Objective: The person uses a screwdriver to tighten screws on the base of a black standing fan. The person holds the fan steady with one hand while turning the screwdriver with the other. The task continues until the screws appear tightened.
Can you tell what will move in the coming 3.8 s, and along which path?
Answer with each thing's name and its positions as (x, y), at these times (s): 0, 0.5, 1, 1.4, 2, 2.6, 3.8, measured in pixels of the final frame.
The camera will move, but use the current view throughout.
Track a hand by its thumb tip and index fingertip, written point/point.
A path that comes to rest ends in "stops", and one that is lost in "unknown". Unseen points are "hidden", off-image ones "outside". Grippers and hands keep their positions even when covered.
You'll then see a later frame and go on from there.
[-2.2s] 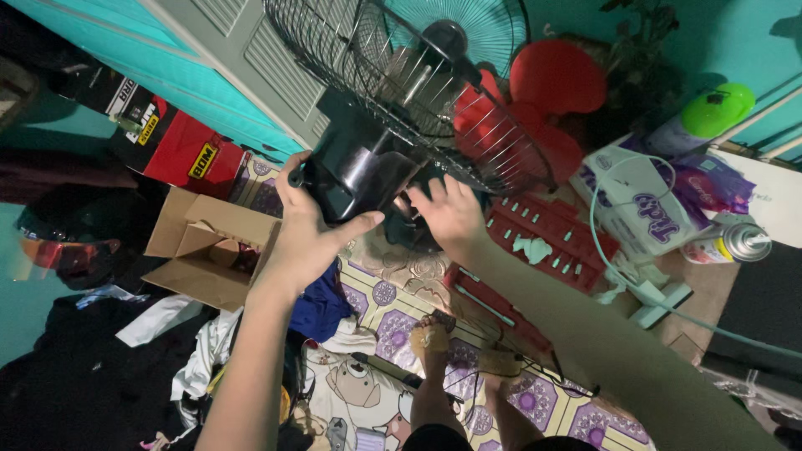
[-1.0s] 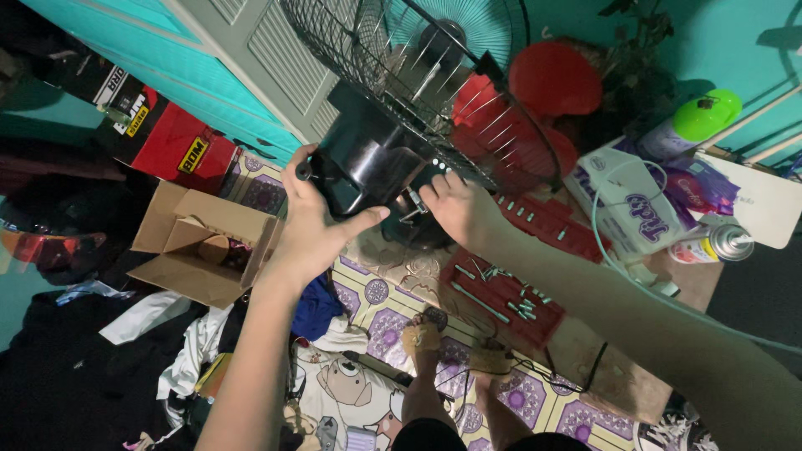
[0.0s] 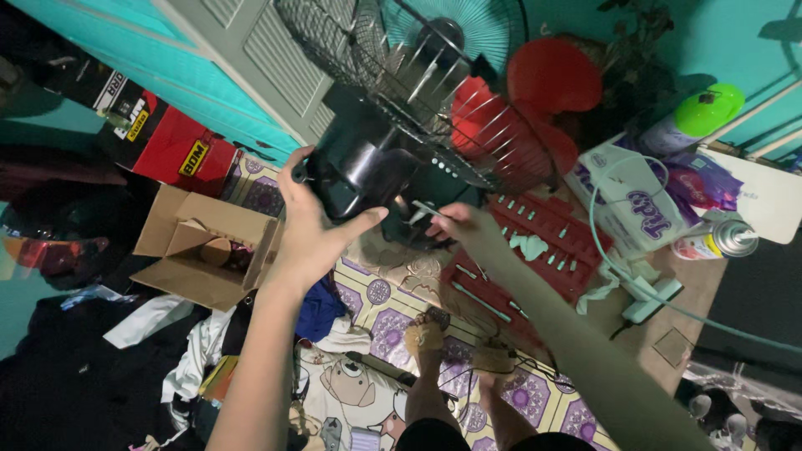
left hand: (381, 214)/(307, 145) (374, 222)/(302, 152) (381, 222)/(399, 219) (409, 206)/(413, 203) (414, 196)/(416, 192) (412, 202)/(417, 198) (404, 192)/(407, 186)
right hand: (444, 223)/(438, 224) (443, 209)/(432, 233) (411, 230)/(425, 209) (425, 229)/(432, 209) (451, 221)/(456, 216) (513, 54)/(503, 79) (481, 97)/(476, 129)

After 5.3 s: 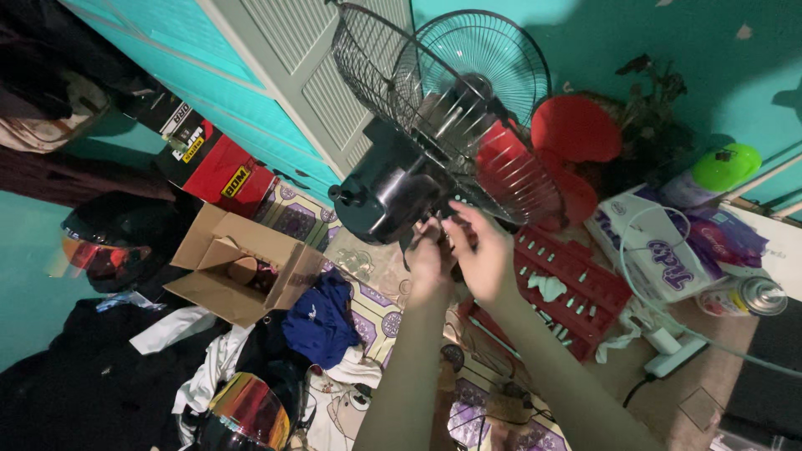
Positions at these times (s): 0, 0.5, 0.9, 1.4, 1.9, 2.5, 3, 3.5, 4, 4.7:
black electric fan with wire guard: (432, 160) (432, 160) (432, 160) (433, 172) (424, 174) (418, 176) (422, 179) stops
metal T-handle socket driver: (441, 229) (446, 232) (451, 235) (454, 236) (447, 236) (443, 238) (448, 239) (448, 253) (455, 259) (450, 244)
left hand: (431, 223)/(440, 222) (435, 224)/(436, 224) (438, 225)/(444, 225) (439, 228)/(442, 228) (435, 227)/(439, 227) (428, 233)/(431, 226) (432, 250)/(430, 237) (444, 266)/(429, 250) (438, 258)/(429, 244) (444, 240)/(435, 232)
right hand: (450, 225)/(453, 206) (460, 229)/(456, 221) (460, 255)/(457, 234) (449, 253)/(446, 249) (448, 254)/(440, 250) (474, 229)/(476, 217) (464, 232)/(462, 219) (456, 238)/(457, 230) (473, 243)/(467, 236) (460, 233)/(463, 236)

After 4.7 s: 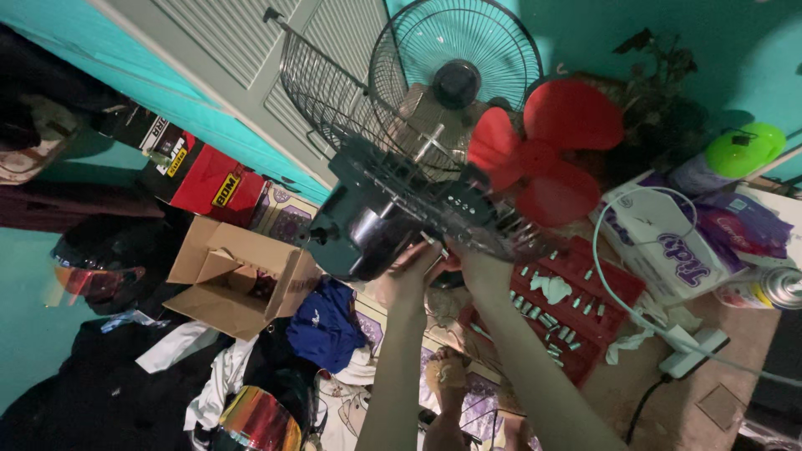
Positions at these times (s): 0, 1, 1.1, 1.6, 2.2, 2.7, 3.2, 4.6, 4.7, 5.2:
black electric fan with wire guard: (399, 198) (414, 176) (416, 174) (408, 174) (422, 180) (424, 182) (427, 178) stops
metal T-handle socket driver: (441, 252) (442, 245) (442, 245) (430, 239) (437, 245) (439, 247) (435, 244) (443, 245) (445, 246) (435, 253)
left hand: (433, 250)/(425, 241) (432, 240)/(425, 236) (432, 241)/(425, 236) (431, 237)/(418, 229) (416, 253)/(418, 238) (424, 241)/(427, 228) (423, 245)/(423, 230) (433, 267)/(434, 234) stops
right hand: (452, 239)/(455, 241) (449, 231)/(454, 225) (449, 230)/(452, 224) (438, 247)/(446, 223) (446, 243)/(448, 235) (433, 250)/(444, 234) (437, 253)/(429, 247) (440, 250)/(456, 220) (441, 250)/(455, 223) (449, 257)/(426, 238)

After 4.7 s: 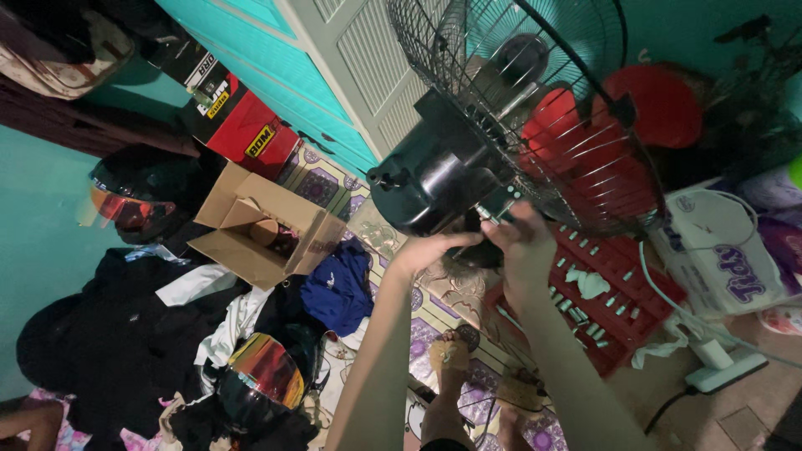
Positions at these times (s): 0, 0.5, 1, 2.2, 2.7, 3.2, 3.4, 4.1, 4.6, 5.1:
left hand: (476, 240)/(477, 208) (467, 239)/(471, 217) (463, 228)/(465, 226) (462, 226)/(474, 224) (462, 229)/(464, 233) stops
right hand: (488, 223)/(506, 198) (495, 231)/(478, 206) (494, 224)/(496, 200) (467, 233)/(516, 190) (485, 229)/(482, 204) (493, 232)/(480, 204) (494, 223)/(493, 200) (493, 218)/(490, 209) (482, 224)/(489, 217) (495, 234)/(477, 210)

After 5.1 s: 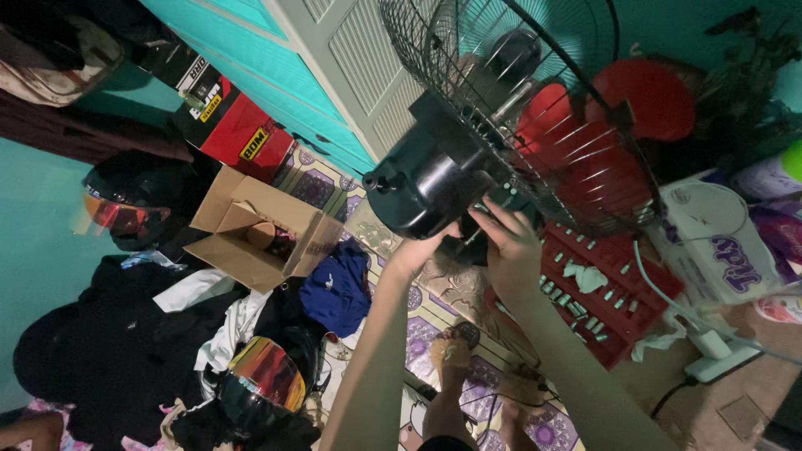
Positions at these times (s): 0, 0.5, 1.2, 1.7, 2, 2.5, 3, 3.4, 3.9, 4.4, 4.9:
black electric fan with wire guard: (481, 148) (477, 148) (476, 149) (474, 145) (476, 146) (472, 149) (467, 152) (472, 152) (463, 161) (470, 164) (462, 172)
left hand: (457, 226)/(461, 224) (458, 227)/(461, 223) (458, 229)/(460, 223) (468, 208)/(470, 197) (472, 207)/(475, 199) (470, 212)/(477, 214) (466, 210)/(468, 198) (451, 221)/(453, 208) (435, 211)/(417, 186) (418, 206)/(416, 189) (417, 203)/(424, 191)
right hand: (493, 230)/(474, 207) (495, 218)/(511, 206) (484, 224)/(484, 216) (490, 236)/(473, 208) (492, 229)/(491, 209) (491, 220)/(489, 211) (483, 219)/(491, 211) (481, 223)/(494, 206) (482, 224)/(485, 213) (476, 250)/(473, 226) (487, 217)/(480, 208)

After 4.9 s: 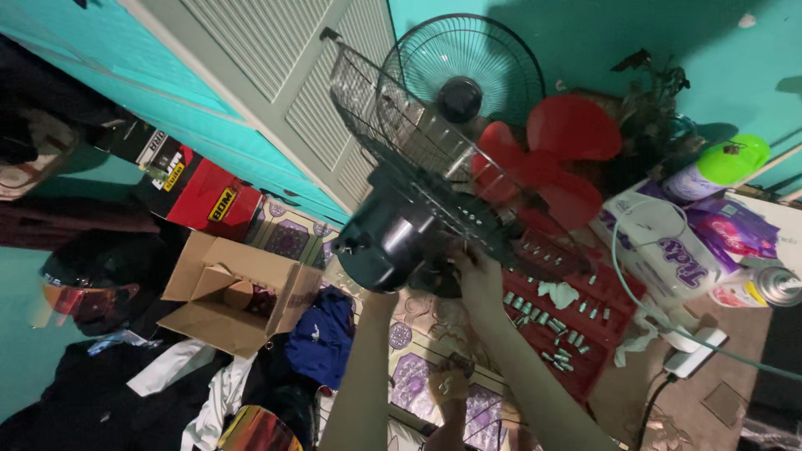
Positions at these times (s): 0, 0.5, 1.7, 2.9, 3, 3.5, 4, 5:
black electric fan with wire guard: (429, 210) (452, 205) (434, 198) stops
metal T-handle socket driver: (466, 251) hidden (567, 354) (541, 377) (538, 373) (485, 272) (456, 259) (453, 259)
left hand: (390, 245)/(396, 232) (401, 243)/(402, 232) (480, 315)/(480, 299) (453, 311)/(445, 308) (456, 310)/(448, 306) (413, 288)/(407, 282) (427, 247)/(423, 235) (430, 248)/(422, 235)
right hand: (458, 252)/(450, 245) (451, 263)/(451, 249) (561, 355)/(555, 349) (536, 387)/(532, 383) (532, 383)/(529, 375) (484, 269)/(478, 265) (456, 246)/(462, 242) (454, 245)/(458, 244)

